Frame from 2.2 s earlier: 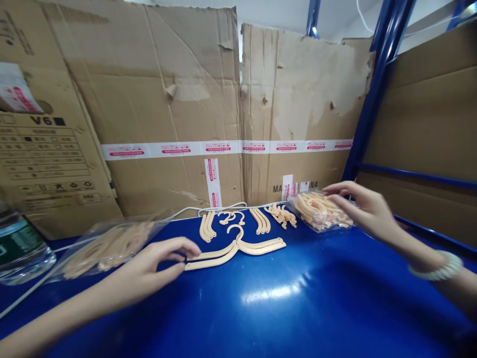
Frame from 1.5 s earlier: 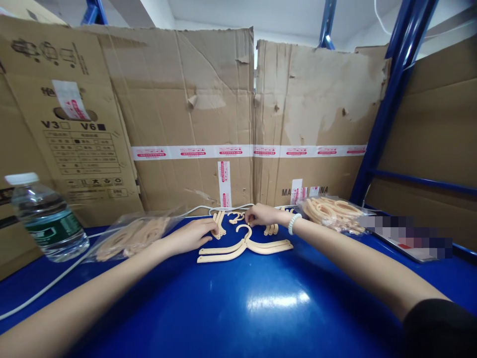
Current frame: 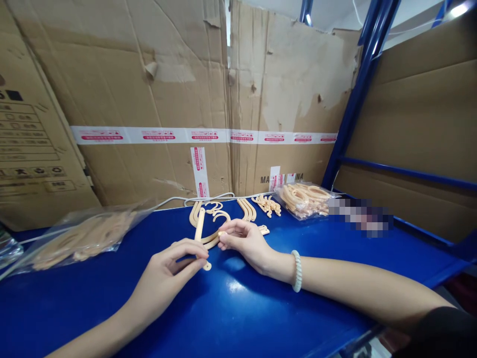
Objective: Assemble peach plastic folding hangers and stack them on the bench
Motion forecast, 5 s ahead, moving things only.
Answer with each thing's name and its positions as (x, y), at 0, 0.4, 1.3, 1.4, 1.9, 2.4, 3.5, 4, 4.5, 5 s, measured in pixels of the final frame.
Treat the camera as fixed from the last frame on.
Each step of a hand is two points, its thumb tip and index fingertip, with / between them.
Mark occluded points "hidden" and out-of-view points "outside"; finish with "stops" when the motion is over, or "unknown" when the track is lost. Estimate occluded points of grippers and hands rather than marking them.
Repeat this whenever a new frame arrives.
peach plastic hanger arm: (199, 234) (191, 241) (172, 269) (171, 271) (170, 274) (173, 275) (174, 277) (176, 264) (177, 261) (177, 257)
peach plastic hanger hook: (223, 218) (221, 220) (226, 230) (224, 232) (221, 237) (222, 238) (224, 244) (227, 246) (214, 245) (213, 241)
left hand: (205, 256)/(206, 261) (207, 254)/(195, 238) (207, 266)/(194, 273) (207, 266)/(194, 274) (207, 266)/(194, 275) (207, 270)/(196, 279) (211, 279)/(195, 287) (212, 272)/(199, 267) (215, 272)/(200, 266) (214, 268)/(198, 260)
right hand: (219, 238)/(221, 230) (221, 234)/(219, 234) (217, 252)/(215, 256) (217, 253)/(215, 258) (215, 261)/(213, 263) (212, 261)/(218, 264) (208, 270)/(222, 267) (208, 267)/(220, 268) (227, 224)/(220, 227) (242, 219)/(239, 222)

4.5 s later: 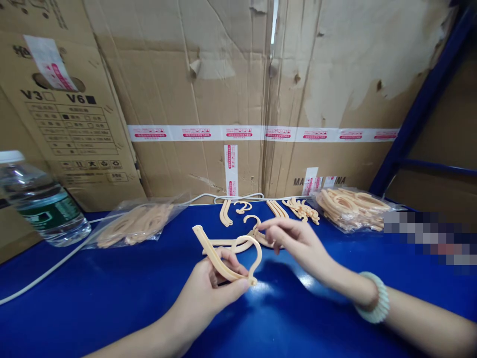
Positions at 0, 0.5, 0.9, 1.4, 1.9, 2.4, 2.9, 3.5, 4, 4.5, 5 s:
peach plastic hanger arm: (217, 263) (217, 259) (215, 260) (215, 259) (220, 265) (219, 267) (225, 263) (223, 259) (218, 239) (232, 256) (234, 254)
peach plastic hanger hook: (253, 251) (251, 246) (249, 246) (232, 251) (233, 264) (231, 272) (237, 265) (259, 250) (250, 214) (262, 225) (255, 224)
peach plastic hanger arm: (274, 210) (275, 209) (276, 209) (273, 213) (266, 243) (267, 244) (271, 250) (276, 252) (278, 239) (283, 254) (282, 251)
left hand: (254, 281)/(237, 271) (254, 276)/(235, 263) (253, 276)/(233, 265) (251, 277)/(232, 265) (255, 293)/(238, 275) (254, 295)/(240, 275) (253, 292)/(239, 274) (251, 283)/(236, 269) (218, 234)/(206, 227) (215, 253)/(209, 260) (213, 254)/(214, 264)
right hand: (267, 229)/(258, 230) (275, 223)/(272, 226) (293, 200)/(286, 204) (274, 238)/(270, 213) (255, 276)/(253, 262) (255, 278)/(256, 264) (253, 287)/(257, 274) (250, 291)/(261, 272) (291, 240)/(295, 237) (302, 251)/(304, 250) (304, 247)/(303, 250)

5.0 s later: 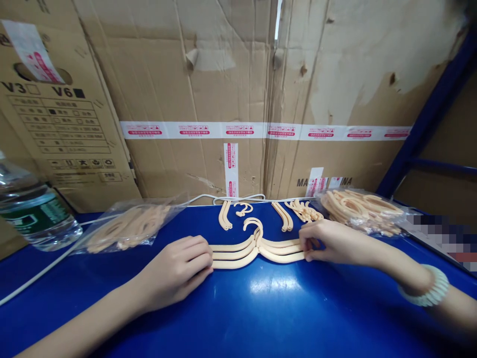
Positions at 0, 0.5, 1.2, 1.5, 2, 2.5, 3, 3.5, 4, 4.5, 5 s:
left hand: (210, 264)/(211, 274) (206, 260)/(209, 271) (198, 250)/(207, 258) (200, 253)/(196, 273) (194, 248)/(210, 253) (190, 242)/(205, 242) (187, 227)/(185, 248) (225, 303)/(243, 257) (228, 299)/(238, 253) (213, 265)/(223, 236) (214, 262)/(225, 246)
right hand: (309, 255)/(308, 258) (304, 234)/(312, 238) (311, 227)/(306, 235) (320, 235)/(314, 242) (308, 229)/(303, 232) (303, 216)/(316, 231) (300, 230)/(306, 236) (297, 258)/(286, 239) (293, 250)/(287, 240) (295, 247)/(287, 235) (296, 247)/(287, 235)

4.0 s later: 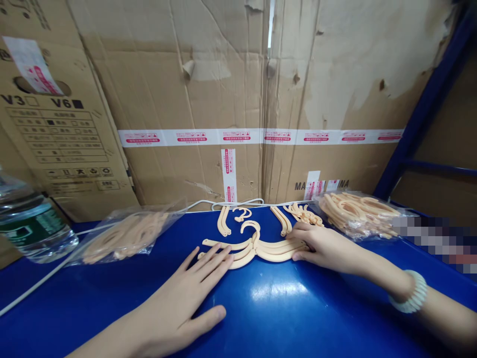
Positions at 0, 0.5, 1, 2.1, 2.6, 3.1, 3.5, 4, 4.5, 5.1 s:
peach plastic hanger arm: (224, 221) (224, 221) (224, 221) (224, 221) (224, 221) (224, 221) (224, 221) (224, 221) (223, 219) (215, 226)
peach plastic hanger hook: (241, 217) (241, 217) (241, 217) (241, 217) (241, 217) (241, 217) (241, 217) (241, 217) (239, 215) (250, 207)
left hand: (227, 308)/(237, 260) (212, 273)/(221, 243) (212, 270)/(224, 253) (205, 255)/(199, 267) (202, 257)/(209, 256) (201, 256)/(208, 256) (201, 256)/(207, 255) (211, 238)/(219, 237) (226, 233)/(228, 227) (224, 237)/(225, 232)
right hand: (293, 255)/(286, 245) (295, 252)/(286, 240) (295, 252)/(286, 240) (301, 236)/(306, 240) (302, 239)/(305, 240) (299, 230)/(301, 237) (309, 234)/(307, 237) (285, 221)/(283, 223) (234, 217)/(235, 214) (243, 202)/(244, 206)

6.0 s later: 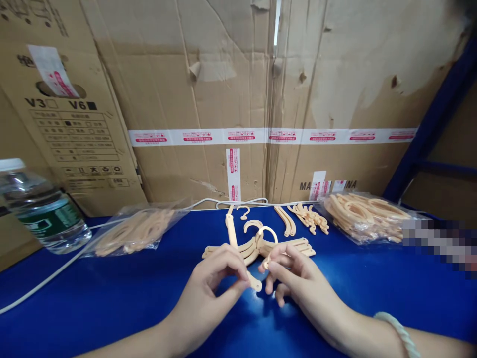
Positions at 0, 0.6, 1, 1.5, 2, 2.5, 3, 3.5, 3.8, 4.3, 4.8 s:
peach plastic hanger arm: (235, 249) (224, 266) (223, 282) (228, 284) (226, 277) (224, 267) (222, 265) (220, 264) (222, 268) (224, 274) (231, 269)
peach plastic hanger hook: (269, 238) (271, 247) (267, 250) (274, 255) (267, 270) (257, 256) (255, 255) (241, 262) (242, 267) (238, 280) (247, 275)
peach plastic hanger arm: (286, 220) (286, 220) (286, 220) (286, 220) (286, 220) (285, 219) (285, 217) (273, 219) (272, 235) (275, 253) (278, 260)
left hand: (247, 275)/(246, 286) (251, 282)/(238, 275) (252, 285)/(238, 302) (256, 296)/(242, 303) (266, 304)/(252, 282) (259, 291)/(252, 284) (259, 290)/(248, 278) (259, 288)/(247, 279) (260, 291)/(252, 285) (259, 302)/(253, 289) (260, 300)/(252, 288)
right hand: (268, 264)/(271, 261) (262, 274)/(261, 277) (261, 273)/(262, 279) (261, 278)/(267, 281) (251, 298)/(264, 300) (288, 229)/(279, 230) (293, 204)/(288, 208) (280, 243)/(277, 231) (265, 271)/(264, 269) (262, 294)/(262, 285) (261, 306)/(265, 291)

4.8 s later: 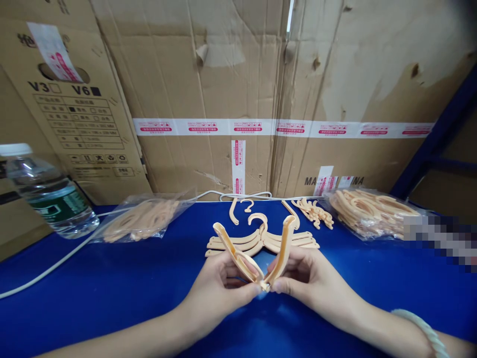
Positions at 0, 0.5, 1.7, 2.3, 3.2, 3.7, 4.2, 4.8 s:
peach plastic hanger arm: (237, 259) (228, 249) (242, 264) (243, 255) stops
peach plastic hanger hook: (252, 265) (257, 235) (258, 233) (259, 225) stops
peach plastic hanger arm: (285, 252) (303, 252) (293, 264) (289, 254) (296, 260) stops
left hand: (265, 289)/(256, 278) (257, 270)/(249, 261) (238, 281)/(249, 287) (235, 270)/(246, 273) (235, 269)/(246, 273) (236, 267)/(248, 271) (236, 265)/(249, 268) (237, 267)/(249, 272)
right hand: (267, 295)/(270, 280) (270, 269)/(281, 265) (304, 272)/(311, 263) (307, 248)/(307, 250) (336, 216)/(355, 220) unknown

